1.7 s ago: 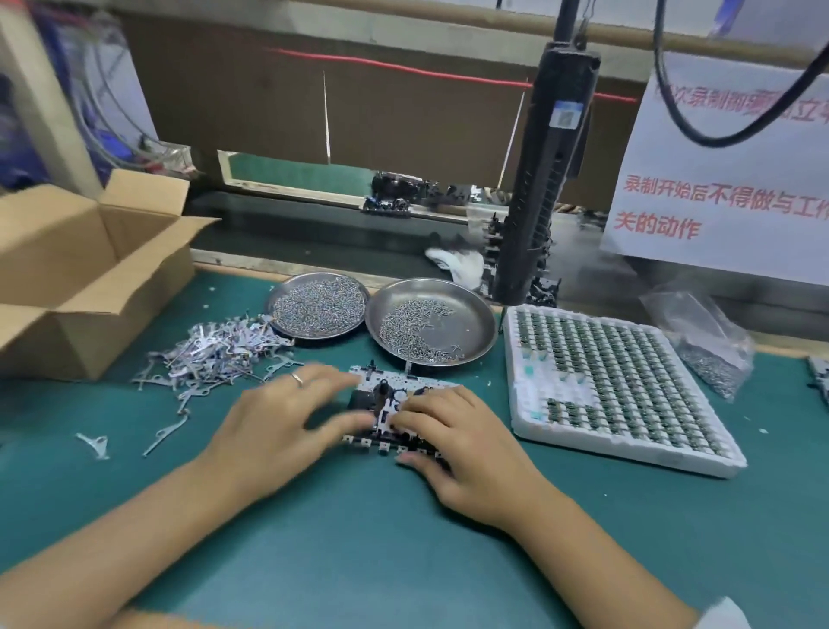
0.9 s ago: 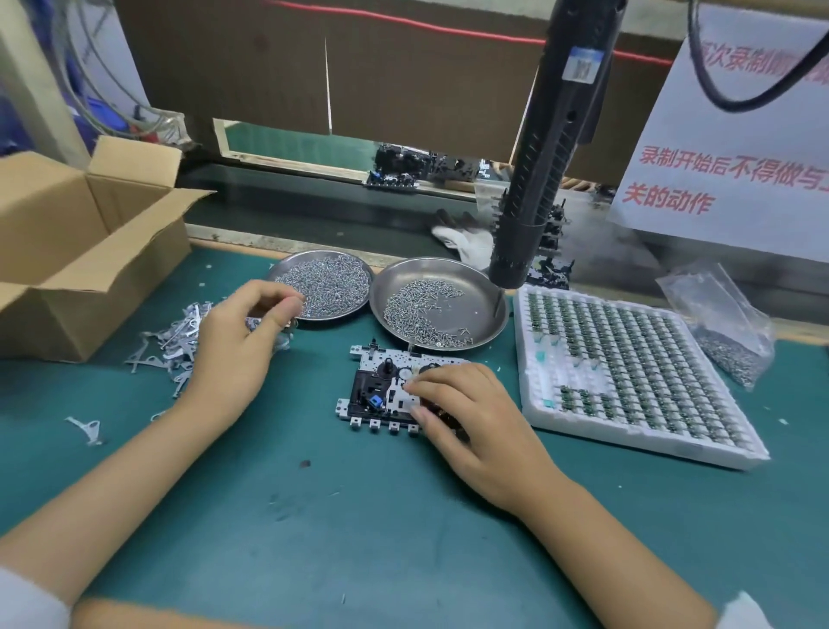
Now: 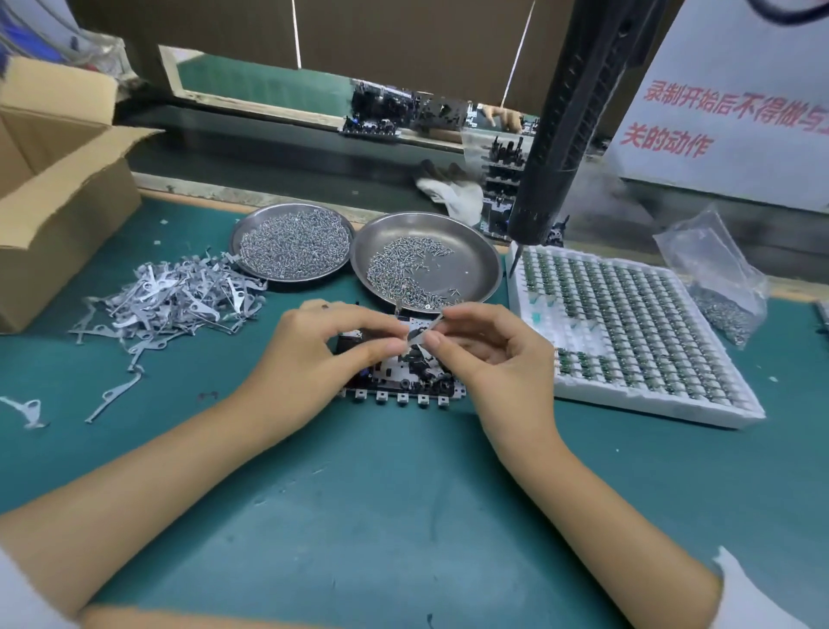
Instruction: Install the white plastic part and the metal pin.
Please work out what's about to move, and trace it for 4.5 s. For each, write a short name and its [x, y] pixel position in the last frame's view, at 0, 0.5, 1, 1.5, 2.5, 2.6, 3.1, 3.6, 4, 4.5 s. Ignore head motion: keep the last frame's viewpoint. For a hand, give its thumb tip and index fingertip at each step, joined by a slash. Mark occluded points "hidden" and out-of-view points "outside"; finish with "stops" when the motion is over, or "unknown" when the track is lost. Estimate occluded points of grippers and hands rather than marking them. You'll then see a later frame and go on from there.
small silver-white lever: [421, 332] [415, 336] [401, 360] [391, 369] [404, 365] [404, 366] [404, 369] [426, 352] stops
left hand: [410, 347]/[416, 331] [403, 339]/[406, 328] [389, 361]/[393, 356] [387, 363]/[390, 354] [400, 370]/[410, 347] [398, 369]/[408, 346] [393, 371]/[411, 346] [401, 368]/[411, 334] [353, 272]/[360, 262] [313, 246]/[311, 252]
right hand: [422, 338]/[442, 313] [423, 339]/[434, 314] [419, 355]/[413, 348] [404, 381]/[396, 364] [419, 368]/[410, 354] [419, 372]/[414, 360] [426, 373]/[420, 375] [435, 343]/[426, 350] [447, 331]/[434, 335] [442, 333]/[429, 336]

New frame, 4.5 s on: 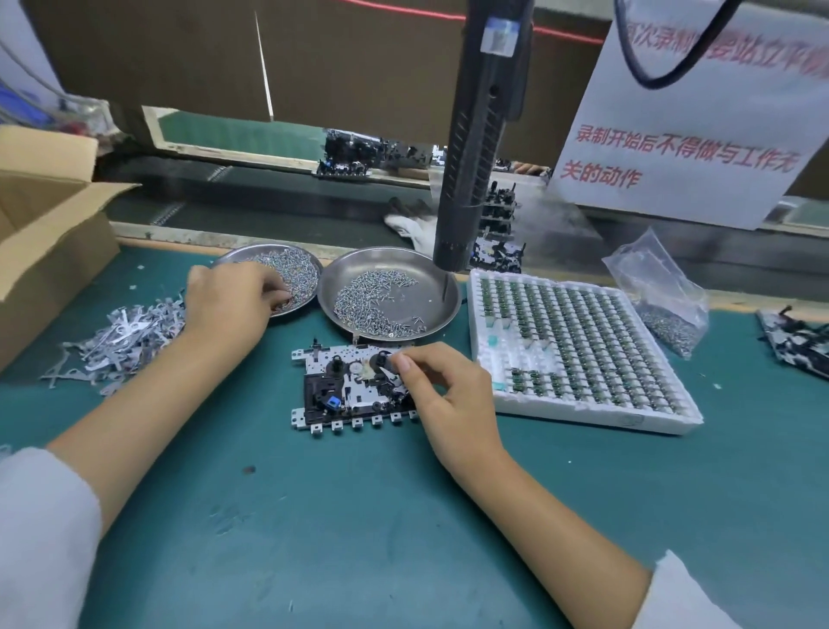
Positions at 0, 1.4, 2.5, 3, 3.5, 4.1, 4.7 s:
left hand: [282, 284]/[281, 289] [395, 351]/[392, 311] [394, 347]/[401, 328] [268, 291]/[272, 274] [403, 362]/[411, 335] [295, 278]/[310, 300] [342, 306]/[336, 294]
right hand: [400, 359]/[388, 363] [402, 346]/[385, 349] [402, 354]/[387, 369] [419, 336]/[410, 356] [403, 351]/[389, 359] [386, 326]/[385, 320] [384, 320]/[376, 313]

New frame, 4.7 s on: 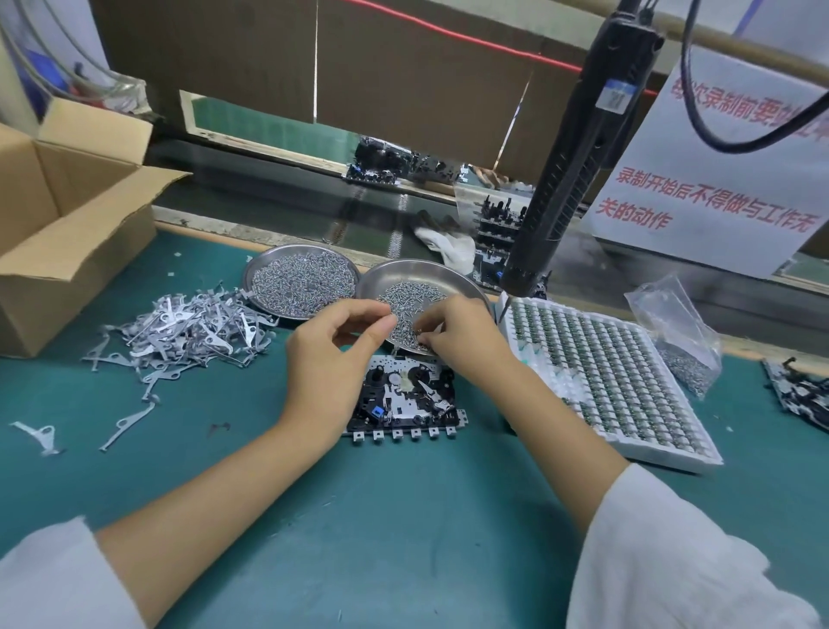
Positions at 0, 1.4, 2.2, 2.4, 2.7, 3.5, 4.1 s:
left hand: [395, 319]/[395, 308] [439, 358]/[436, 348] [455, 381]/[456, 370] [468, 387]/[464, 372] [474, 391]/[472, 369] [430, 339]/[431, 323] [430, 348]/[431, 327]
right hand: [419, 333]/[411, 325] [459, 352]/[446, 344] [455, 379]/[442, 368] [460, 381]/[454, 372] [451, 387]/[471, 373] [581, 394]/[567, 374] [608, 379]/[582, 357]

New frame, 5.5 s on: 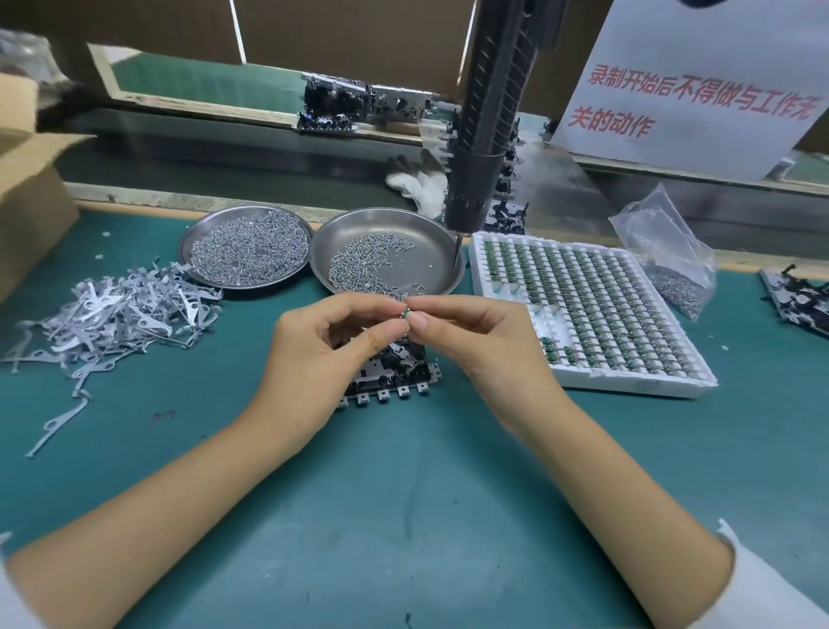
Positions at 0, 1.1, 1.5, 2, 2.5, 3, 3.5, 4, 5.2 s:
small green and silver component: [407, 314] [382, 338] [373, 346] hidden hidden hidden [408, 308] [401, 313] hidden
left hand: [405, 324]/[408, 306] [329, 315]/[340, 311] [363, 350]/[366, 342] [374, 355]/[378, 353] [384, 361]/[378, 359] [390, 311]/[388, 308] [403, 323]/[376, 303] [402, 330]/[381, 302] [393, 388]/[384, 374]
right hand: [410, 322]/[406, 300] [375, 374]/[364, 367] [386, 352]/[380, 343] [402, 334]/[395, 324] [411, 325]/[405, 313] [416, 315]/[417, 293] [414, 316]/[416, 283] [409, 325]/[407, 285] [413, 329]/[408, 308]

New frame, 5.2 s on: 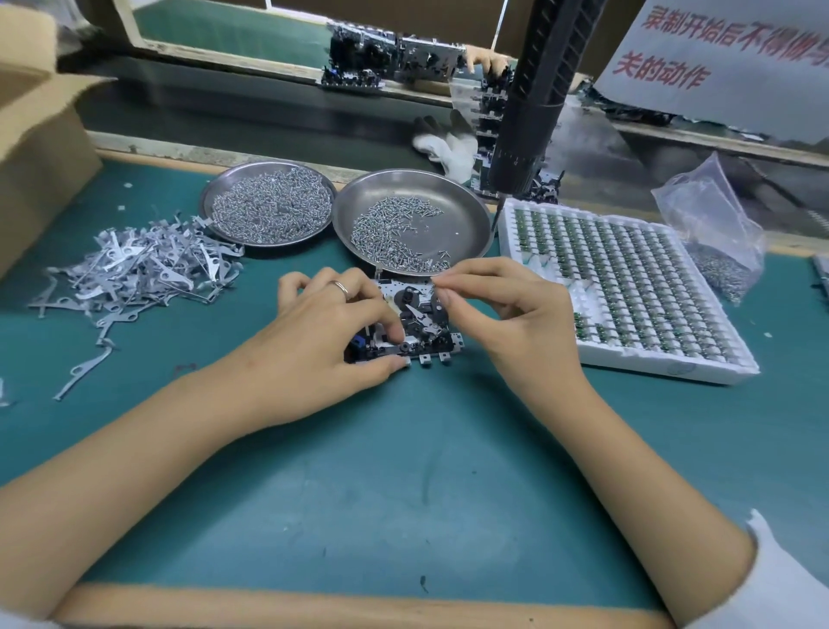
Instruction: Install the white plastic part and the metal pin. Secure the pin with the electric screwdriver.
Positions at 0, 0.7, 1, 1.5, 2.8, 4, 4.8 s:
black and silver circuit board mechanism: [399, 322] [399, 322] [399, 322] [399, 322] [388, 318] [377, 324] [375, 326]
black electric screwdriver: [547, 52] [547, 52] [547, 52] [547, 52] outside [476, 110] [476, 121]
left hand: [415, 355]/[407, 341] [355, 288]/[377, 290] [357, 295]/[376, 298] [359, 295]/[379, 298] [401, 356]/[404, 329] [398, 349]/[398, 325] [396, 346]/[396, 325]
right hand: [439, 295]/[436, 273] [397, 342]/[385, 334] [393, 341]/[384, 332] [393, 341]/[386, 335] outside [398, 110]/[429, 129] [392, 123]/[425, 128]

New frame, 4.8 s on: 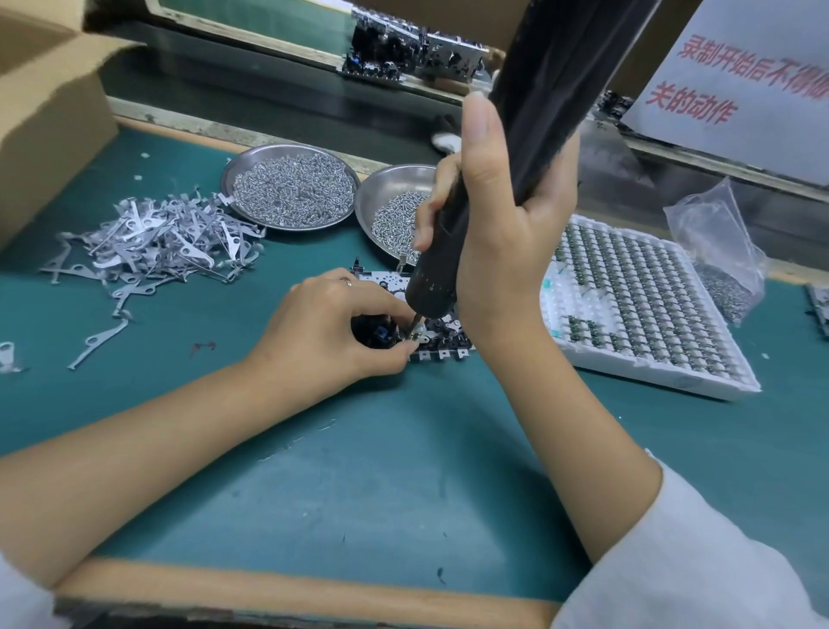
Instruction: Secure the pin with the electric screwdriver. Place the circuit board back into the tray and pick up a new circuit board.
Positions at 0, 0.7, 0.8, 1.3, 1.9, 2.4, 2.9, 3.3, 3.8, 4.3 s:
black and silver circuit board mechanism: [409, 318] [412, 318] [413, 318] [418, 316] [421, 320] [732, 550] outside outside hidden hidden
black and silver circuit board mechanism: hidden hidden hidden hidden [563, 185] [563, 185] [563, 185] [563, 185] [554, 190] [488, 75]
black electric screwdriver: [528, 123] [538, 126] [539, 126] outside stops
left hand: [423, 340]/[419, 319] [416, 344]/[425, 317] [416, 343]/[425, 316] [415, 343]/[426, 308] [361, 236]/[377, 238] [360, 248]/[380, 250] [374, 257]/[382, 248] [459, 158]/[469, 152] [517, 188]/[511, 170] [385, 113]/[426, 76]
right hand: [453, 116]/[484, 124] [473, 121]/[496, 135] [476, 112]/[496, 130] [552, 257]/[566, 234] [369, 361]/[351, 327] [608, 544]/[591, 518] [566, 406]/[556, 371] [469, 285]/[467, 257] [479, 289]/[457, 277] [491, 279]/[500, 217]

